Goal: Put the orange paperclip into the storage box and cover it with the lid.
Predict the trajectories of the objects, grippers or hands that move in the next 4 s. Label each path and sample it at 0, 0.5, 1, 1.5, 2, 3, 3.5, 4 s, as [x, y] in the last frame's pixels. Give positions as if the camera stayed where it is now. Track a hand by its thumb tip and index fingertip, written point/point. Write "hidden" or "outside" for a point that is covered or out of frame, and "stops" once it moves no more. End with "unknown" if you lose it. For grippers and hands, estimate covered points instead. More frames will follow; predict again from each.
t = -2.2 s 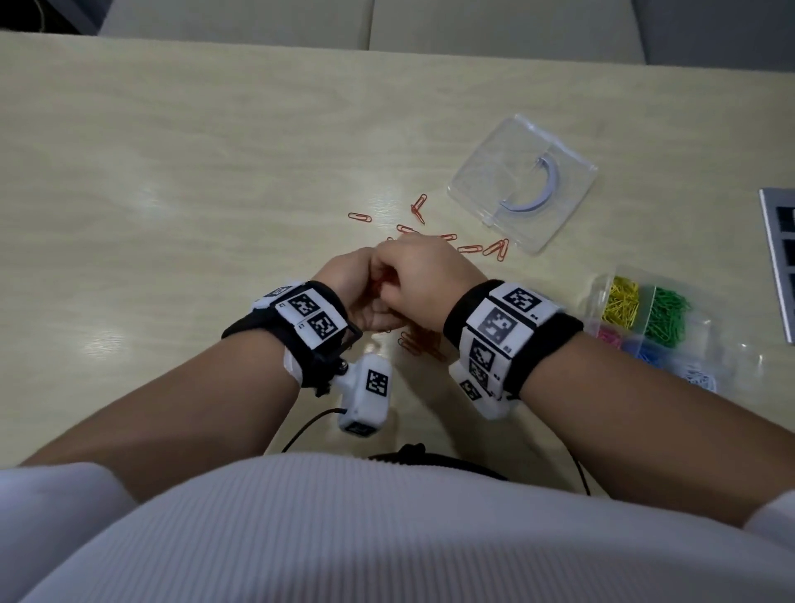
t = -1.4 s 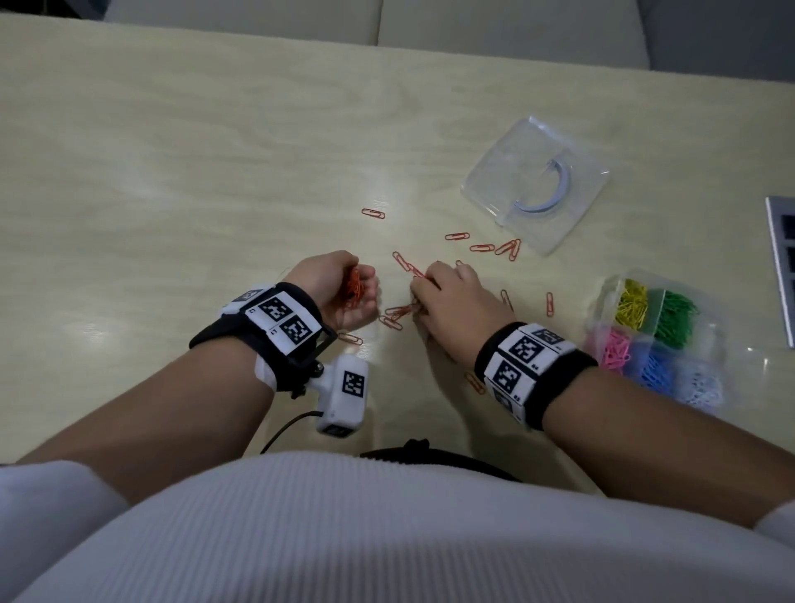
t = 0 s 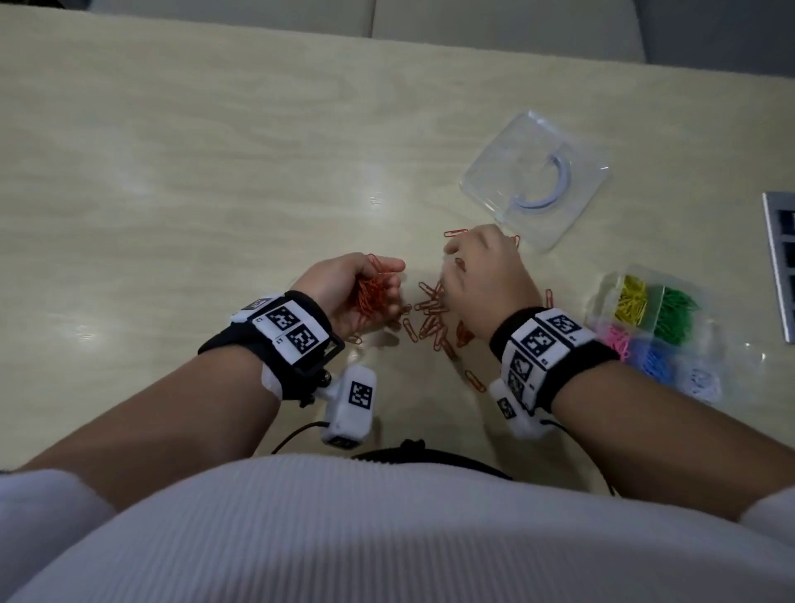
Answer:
bunch of orange paperclips: [371, 295] [374, 306] [373, 314] [370, 312] [376, 310] [358, 312] [401, 310] [582, 304]
left hand: [379, 277]/[402, 268] [381, 260]/[405, 285] [379, 288]/[396, 296] [371, 292]/[395, 300] [384, 293]/[391, 298] [360, 282]/[365, 297] [414, 288]/[429, 299] [599, 284]/[625, 296]
right hand: [450, 260]/[449, 247] [505, 284]/[499, 251] [417, 340]/[440, 286] [436, 299]/[428, 297] [459, 344]/[460, 318] [431, 303]/[421, 303] [420, 276]/[411, 268] [769, 340]/[766, 341]

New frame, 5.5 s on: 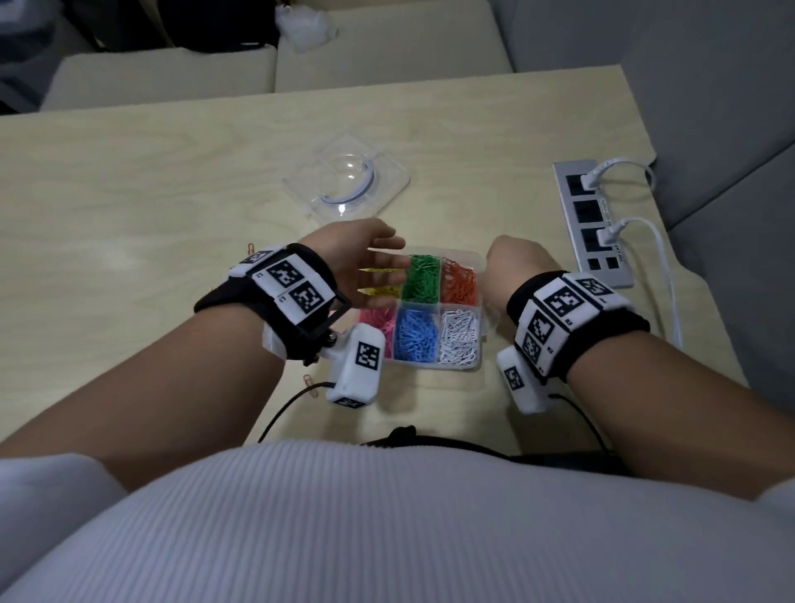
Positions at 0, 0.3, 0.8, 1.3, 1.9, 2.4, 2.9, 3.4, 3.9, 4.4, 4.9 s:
small bunch of orange paperclips: [271, 315] [271, 315] [271, 315] [278, 306] [256, 318] [246, 317] [224, 319] [201, 321] [202, 318] [229, 318] [222, 318]
left hand: [392, 238]/[405, 248] [271, 282]/[275, 286] [205, 355]/[198, 320] [233, 261]/[250, 230] [212, 282]/[227, 290] [189, 283]/[198, 299] [184, 291]/[202, 313] [175, 292]/[179, 300] [174, 291]/[178, 299] [204, 292]/[211, 302] [198, 296]/[203, 300]
right hand: [497, 274]/[494, 274] [313, 290]/[311, 269] [286, 343]/[291, 349] [294, 260]/[296, 237] [253, 303]/[252, 302] [215, 290]/[229, 269] [248, 309]/[247, 305] [205, 284]/[210, 271] [257, 318]/[253, 312] [233, 282]/[233, 269] [279, 310]/[275, 307]

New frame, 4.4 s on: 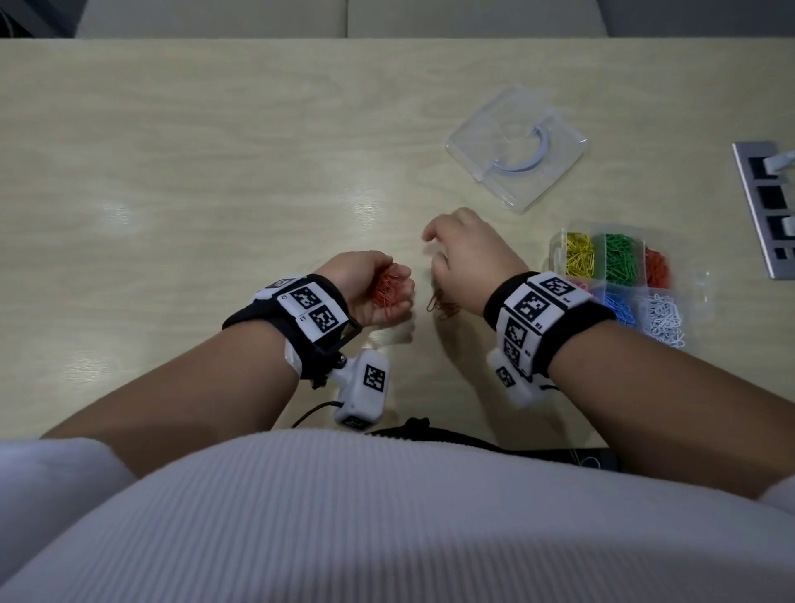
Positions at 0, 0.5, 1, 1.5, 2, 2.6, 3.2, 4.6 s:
small bunch of orange paperclips: [386, 290] [377, 289] [386, 293] [372, 291] [382, 300] [376, 289] [442, 283] [661, 263]
left hand: [388, 261]/[407, 273] [379, 265]/[394, 270] [395, 273]/[413, 281] [378, 272]/[393, 273] [385, 279]/[404, 284] [381, 269]/[396, 272] [450, 264]/[467, 270] [647, 184]/[636, 188]
right hand: [434, 253]/[424, 238] [461, 285]/[448, 280] [422, 264]/[408, 258] [423, 298]/[429, 277] [442, 291]/[439, 290] [454, 295]/[450, 295] [469, 253]/[464, 257] [698, 270]/[697, 296]

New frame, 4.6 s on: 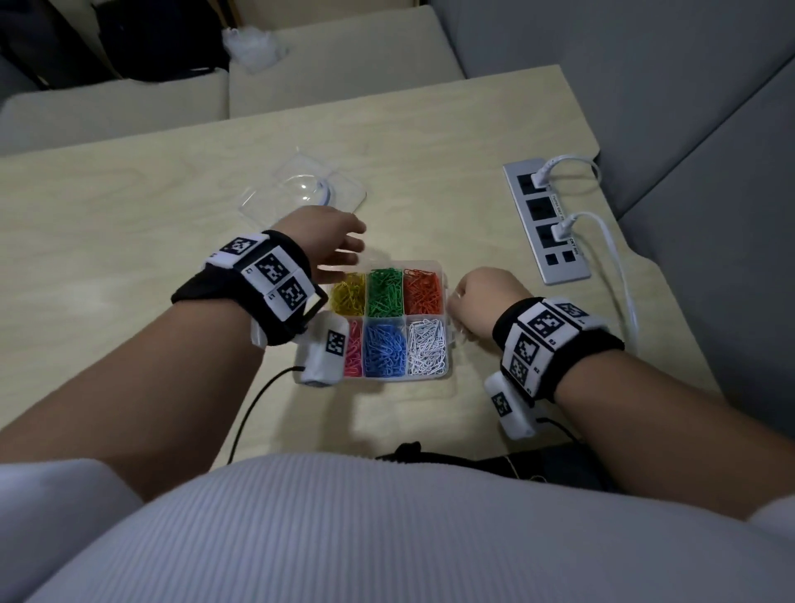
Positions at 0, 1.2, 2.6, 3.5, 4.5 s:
clear plastic lid with blue handle: [302, 199] [373, 228] [402, 285] [391, 285] [391, 274]
clear compartment storage box of colored paperclips: [386, 321] [395, 297] [404, 296] [394, 298] [392, 284]
left hand: [360, 227]/[364, 230] [375, 287]/[371, 248] [398, 342]/[411, 297] [358, 295]/[319, 319] [351, 282]/[318, 294]
right hand: [453, 292]/[465, 315] [454, 262]/[451, 285] [467, 267]/[462, 270] [453, 267]/[463, 283] [468, 270]/[459, 280]

